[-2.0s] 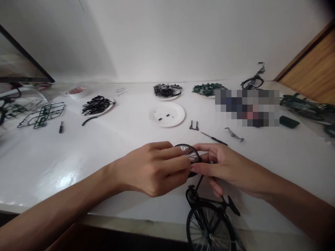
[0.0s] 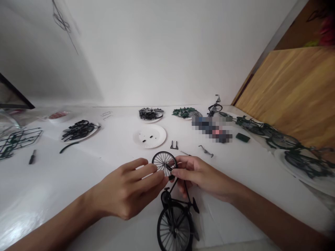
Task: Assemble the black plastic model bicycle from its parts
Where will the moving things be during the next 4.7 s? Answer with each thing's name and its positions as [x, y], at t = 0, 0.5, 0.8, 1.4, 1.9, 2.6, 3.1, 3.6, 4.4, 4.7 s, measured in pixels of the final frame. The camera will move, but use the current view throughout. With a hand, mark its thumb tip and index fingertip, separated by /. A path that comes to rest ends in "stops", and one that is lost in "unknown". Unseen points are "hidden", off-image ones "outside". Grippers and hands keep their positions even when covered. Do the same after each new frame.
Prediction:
black model bicycle: [176, 199] [177, 195] [174, 191] [177, 187] [178, 189] [179, 191] [182, 194] [180, 190] [173, 189] [173, 188]
left hand: [160, 186]/[167, 182] [158, 160]/[159, 153] [159, 160]/[156, 164] [160, 165]/[162, 165] [160, 165]/[162, 167] [159, 171]/[163, 165] [161, 167]/[165, 157] [161, 166]/[164, 157] [156, 168]/[157, 161] [143, 149]/[144, 148]
right hand: [171, 170]/[168, 170] [170, 170]/[169, 170] [171, 167]/[170, 161] [173, 162]/[172, 161] [173, 163]/[170, 161] [174, 166]/[172, 161] [170, 168]/[172, 168] [173, 167]/[168, 157] [202, 136]/[200, 138] [191, 145]/[190, 146]

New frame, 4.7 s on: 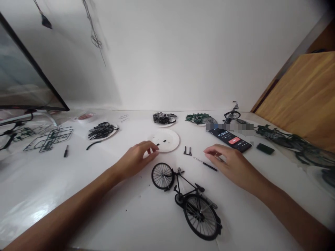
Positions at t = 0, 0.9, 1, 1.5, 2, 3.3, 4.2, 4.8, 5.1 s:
black model bicycle: [186, 195] [186, 195] [186, 195] [186, 195] [178, 193] [178, 194] [178, 192] [176, 193] [168, 198]
silver model handlebar: [219, 158] [218, 157] [218, 158] [222, 159] [219, 156] hidden [207, 172] [197, 166] [194, 172]
left hand: [159, 153]/[159, 152] [134, 134]/[135, 136] [138, 136]/[137, 139] [171, 174]/[164, 171] [169, 159]/[168, 158] [170, 166]/[170, 162] [171, 165]/[174, 165] stops
right hand: [207, 153]/[205, 154] [219, 159]/[215, 154] [218, 159]/[215, 156] [220, 159]/[220, 160] [219, 157]/[216, 152] unknown

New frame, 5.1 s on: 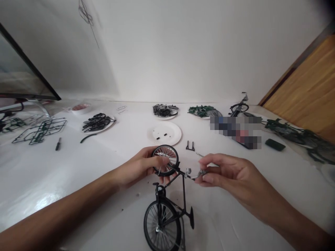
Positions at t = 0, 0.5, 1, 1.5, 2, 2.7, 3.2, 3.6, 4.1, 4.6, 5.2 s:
black model bicycle: [169, 196] [171, 202] [173, 203] [169, 202] [162, 194] [167, 204] [198, 205] [201, 194] [195, 199] [196, 212] [194, 215]
silver model handlebar: [202, 173] [209, 200] [208, 196] [203, 195] [192, 188] [200, 194] [198, 165] [204, 158] [198, 160] [200, 171] [198, 173]
small black handlebar grip: [158, 138] [158, 138] [158, 138] [158, 138] [158, 138] [158, 138] [162, 140] [166, 142] [187, 147] [185, 158] [184, 158]
left hand: [172, 160]/[175, 161] [175, 165]/[175, 172] [180, 171]/[176, 175] [181, 171]/[179, 176] [179, 164]/[179, 151] [166, 151]/[170, 156] [161, 139]/[160, 135] [164, 144]/[169, 144] [189, 148]/[192, 145] [189, 164]/[189, 156] [189, 168]/[195, 152]
right hand: [203, 175]/[200, 167] [206, 195]/[207, 182] [206, 190]/[209, 182] [202, 188]/[203, 185] [200, 189]/[195, 178] [201, 185]/[195, 190] [188, 148]/[192, 159] [195, 140]/[197, 156] [194, 143]/[193, 158] [190, 151]/[187, 166] [186, 154]/[187, 159]

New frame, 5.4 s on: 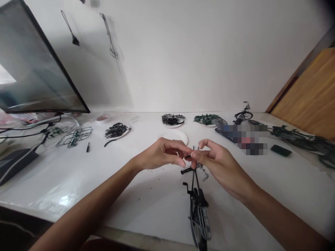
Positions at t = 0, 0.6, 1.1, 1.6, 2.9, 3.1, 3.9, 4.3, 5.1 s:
black model bicycle: [197, 199] [191, 200] [193, 202] [190, 200] [171, 180] [172, 182] [176, 179] [179, 167] [181, 161]
silver model handlebar: [202, 169] [193, 167] [193, 168] [192, 164] [191, 165] [191, 165] [193, 158] [195, 149] [192, 149]
small black handlebar grip: [187, 157] [182, 157] [179, 157] hidden [182, 152] [182, 152] [185, 146] [191, 140] [189, 141]
left hand: [188, 167]/[197, 157] [185, 164]/[189, 155] [182, 165]/[189, 157] [185, 158]/[188, 153] [184, 154]/[177, 160] [182, 155]/[176, 160] [167, 140]/[166, 139] [175, 140]/[178, 138] [182, 155]/[186, 153]
right hand: [190, 151]/[197, 150] [193, 185]/[190, 165] [193, 182]/[192, 164] [193, 175]/[190, 163] [191, 168]/[188, 163] [191, 169]/[187, 163] [193, 163]/[190, 158] [195, 154]/[192, 149] [192, 154]/[190, 149]

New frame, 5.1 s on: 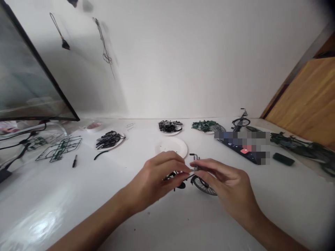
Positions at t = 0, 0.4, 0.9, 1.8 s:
small black handlebar grip: hidden [187, 173] [194, 178] [191, 175]
left hand: [185, 174]/[190, 172] [189, 176]/[187, 169] [193, 184]/[188, 177] [190, 179]/[194, 174]
right hand: [196, 171]/[194, 164] [195, 173]/[194, 165] [199, 179]/[200, 171] [195, 178]/[197, 175]

